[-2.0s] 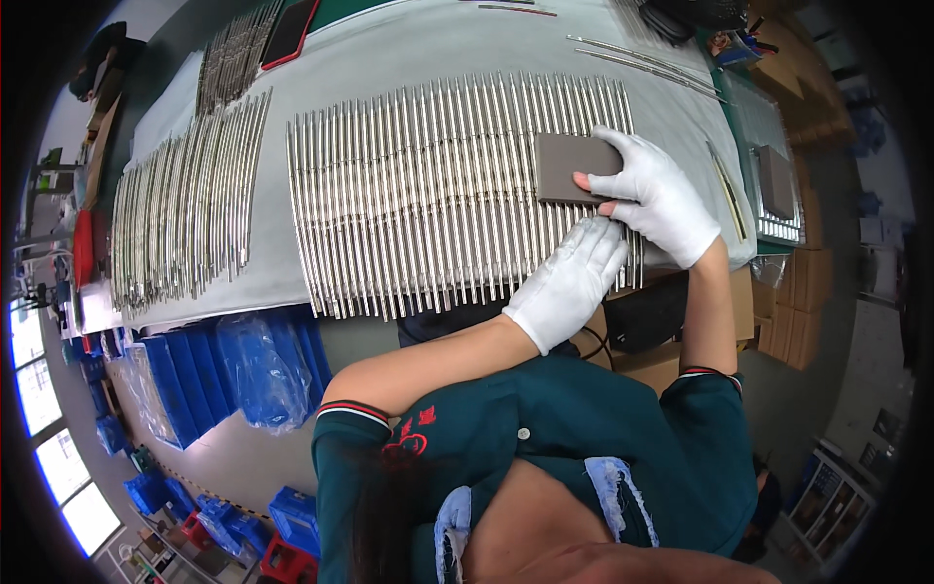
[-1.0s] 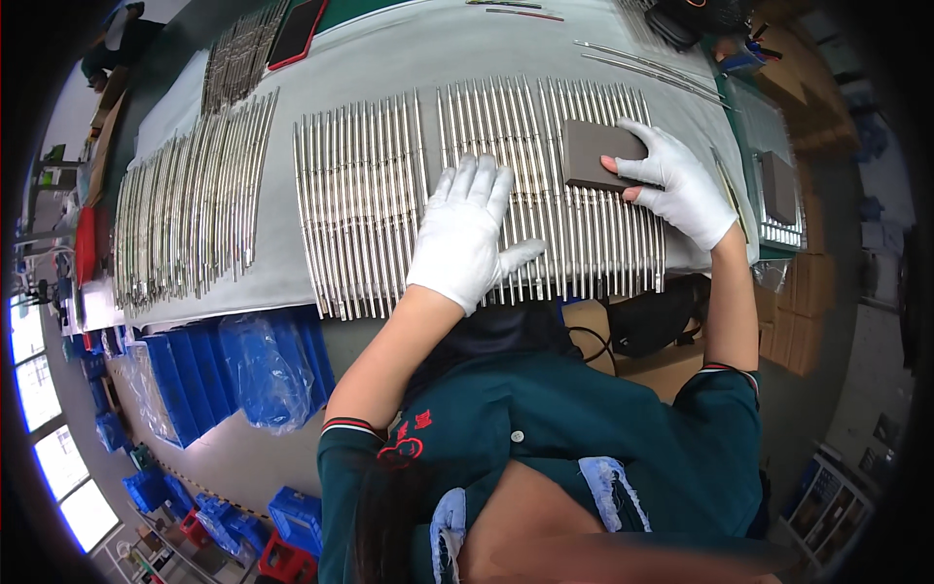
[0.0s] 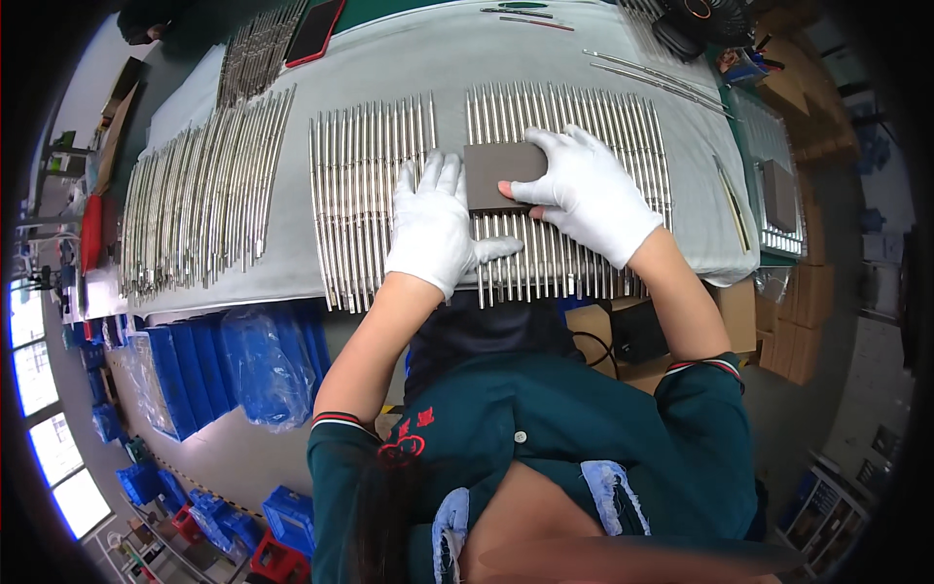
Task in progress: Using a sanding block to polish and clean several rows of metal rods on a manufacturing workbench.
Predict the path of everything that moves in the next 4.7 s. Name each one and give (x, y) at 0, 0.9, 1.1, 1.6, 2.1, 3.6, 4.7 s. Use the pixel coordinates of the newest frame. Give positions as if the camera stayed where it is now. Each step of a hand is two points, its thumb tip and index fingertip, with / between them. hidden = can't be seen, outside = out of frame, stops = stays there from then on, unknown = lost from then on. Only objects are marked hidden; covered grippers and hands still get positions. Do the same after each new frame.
grey sanding block: (504, 175) (700, 199) (654, 198) (567, 185) (620, 190) (703, 151) (761, 161)
row of shiny metal rods: (493, 204) (520, 195) (515, 196) (513, 196) (511, 196) (511, 195) (523, 191)
left hand: (516, 246)/(459, 159) (520, 238)/(472, 143) (522, 261)/(483, 163) unknown
right hand: (540, 207)/(511, 186) (717, 239)/(705, 201) (676, 232)/(658, 207) (596, 220)/(572, 195) (646, 233)/(621, 200) (704, 194)/(714, 151) (767, 198)/(758, 166)

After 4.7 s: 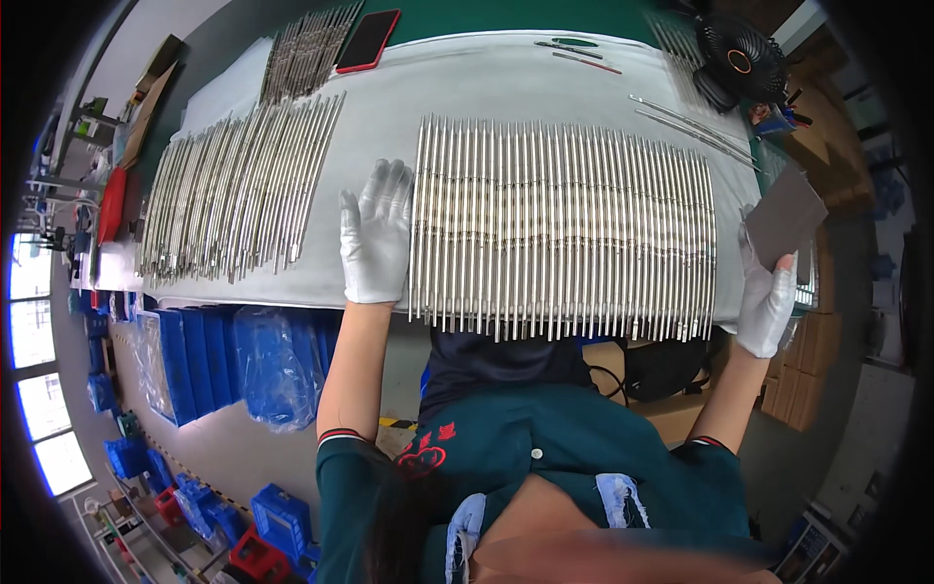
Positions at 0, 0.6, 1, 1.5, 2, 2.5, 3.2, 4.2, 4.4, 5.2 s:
grey sanding block: (784, 216) (794, 240) (764, 242) (643, 231) (566, 171) (479, 152) (505, 152) (705, 181) (676, 192) (473, 67)
row of shiny metal rods: (563, 228) (565, 232) (565, 229) (561, 226) (548, 226) (552, 225) (543, 220) (567, 229) stops
left hand: (344, 190)/(388, 161) (468, 124)/(466, 117) (471, 123)/(475, 114) (487, 228)/(479, 172) (530, 343)/(521, 251) (489, 275)/(473, 208) (495, 280)/(477, 209) (533, 331)/(531, 248) (576, 343)/(587, 272) (562, 323)/(585, 270)
right hand: (786, 253)/(779, 220) (810, 285)/(792, 232) (779, 290)/(768, 236) (649, 278)/(662, 212) (585, 212)/(574, 160) (527, 181)/(493, 162) (536, 186)/(500, 162) (701, 218)/(722, 174) (677, 229)/(695, 182) (477, 96)/(485, 57)

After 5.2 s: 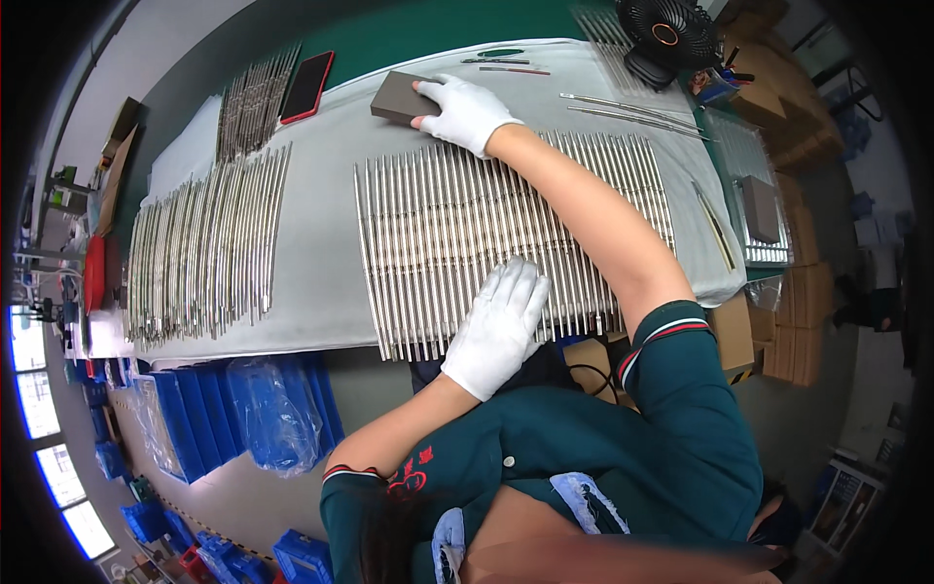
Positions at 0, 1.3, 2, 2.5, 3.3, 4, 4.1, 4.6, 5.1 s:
small red-handled file: (515, 70) (510, 70) (566, 191) (554, 217) (556, 222) (562, 223) (556, 224) (525, 97) (515, 97)
left hand: (531, 331)/(542, 277) (531, 329)/(549, 277) (553, 361)/(562, 310) (551, 372)/(552, 326) (554, 379)/(550, 335) (555, 377)/(550, 337) (557, 378)/(551, 337) (563, 373)/(559, 331) (560, 369)/(561, 327)
right hand: (414, 125)/(418, 84) (523, 69)/(528, 67) (578, 202)/(578, 191) (567, 227)/(561, 218) (570, 229)/(554, 217) (571, 230)/(556, 219) (570, 229)/(554, 217) (537, 103)/(537, 96) (446, 112)/(446, 72)

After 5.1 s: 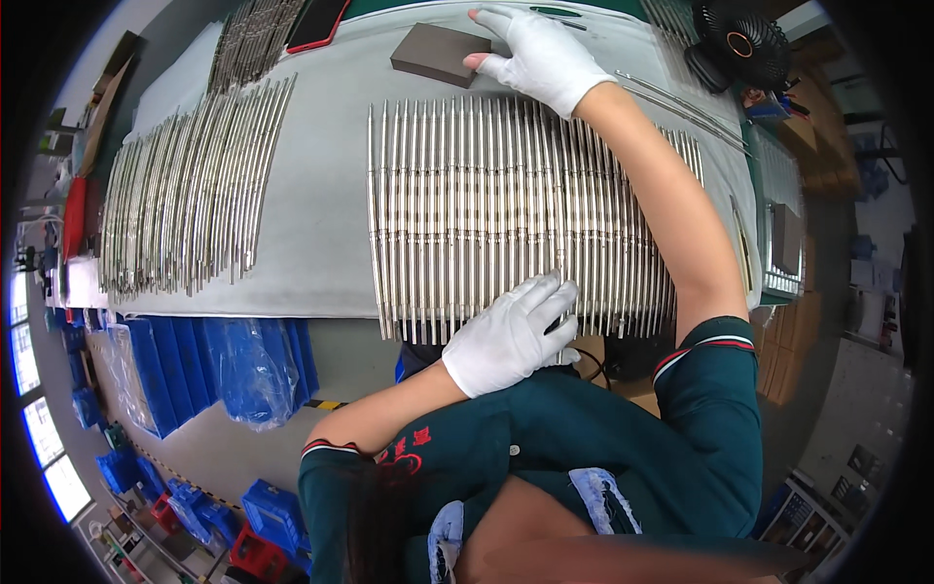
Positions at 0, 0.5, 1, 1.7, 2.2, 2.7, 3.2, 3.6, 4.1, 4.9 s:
grey sanding block: (785, 238) (779, 231) (655, 201) (622, 176) (547, 174) (604, 167) (588, 169) (575, 159) (554, 175) (792, 203)
right hand: (483, 61)/(488, 19) (780, 234)/(799, 249) (679, 208)/(682, 165) (635, 222)/(619, 170) (595, 206)/(560, 175) (632, 201)/(602, 164) (622, 207)/(587, 174) (624, 201)/(586, 165) (603, 213)/(568, 178) (782, 220)/(801, 204)

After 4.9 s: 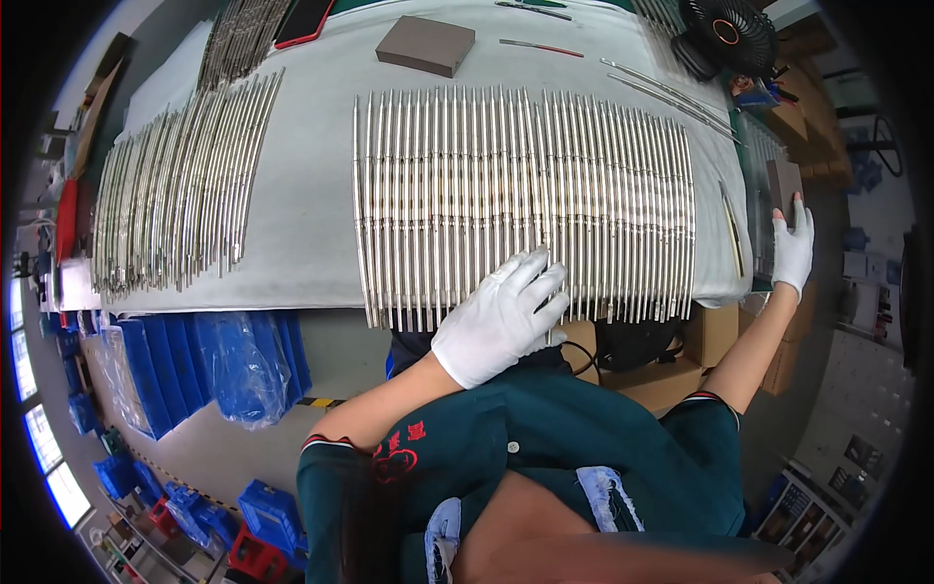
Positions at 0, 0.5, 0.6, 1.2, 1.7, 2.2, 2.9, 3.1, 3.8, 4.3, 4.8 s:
grey sanding block: (785, 190) (781, 210) (781, 210) (781, 210) (781, 210) (781, 210) (781, 210) (774, 207) (566, 157) (534, 154) (569, 157)
left hand: (556, 342)/(568, 295) (549, 338)/(567, 289) (548, 335)/(564, 286) (547, 325)/(561, 268) (546, 328)/(562, 266) (547, 329)/(561, 269) (540, 321)/(559, 267) (550, 326)/(569, 271) (560, 349)/(561, 300) (558, 344)/(560, 307) (558, 349)/(555, 306)
right hand: (776, 210)/(795, 194) (760, 210)/(790, 182) (732, 219)/(758, 174) (581, 257)/(578, 199) (580, 256)/(578, 198) unknown

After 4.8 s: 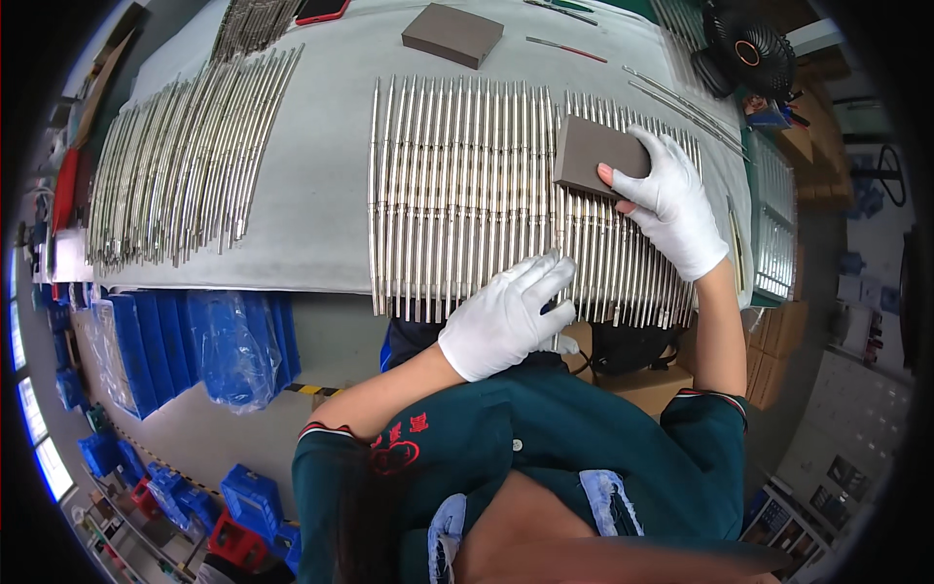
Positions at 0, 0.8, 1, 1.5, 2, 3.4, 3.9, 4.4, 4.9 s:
grey sanding block: (600, 158) (779, 222) (782, 230) stops
single shiny metal rod: (560, 212) (556, 210) (558, 211) (558, 211) (560, 218) (596, 199) (702, 121) (693, 108) (697, 112)
left hand: (561, 348)/(562, 305) (559, 338)/(574, 290) (553, 335)/(574, 280) (553, 334)/(573, 271) (555, 343)/(572, 277) (542, 339)/(564, 288) (486, 281)/(467, 212) (394, 268)/(373, 218) (394, 194)/(366, 161)
right hand: (620, 193)/(591, 163) (766, 237)/(784, 223) (766, 234)/(793, 226) (624, 250)/(643, 191) (610, 248)/(625, 196) (580, 245)/(575, 188) (650, 126)/(643, 104) (688, 109)/(688, 93) (638, 174)/(641, 127)

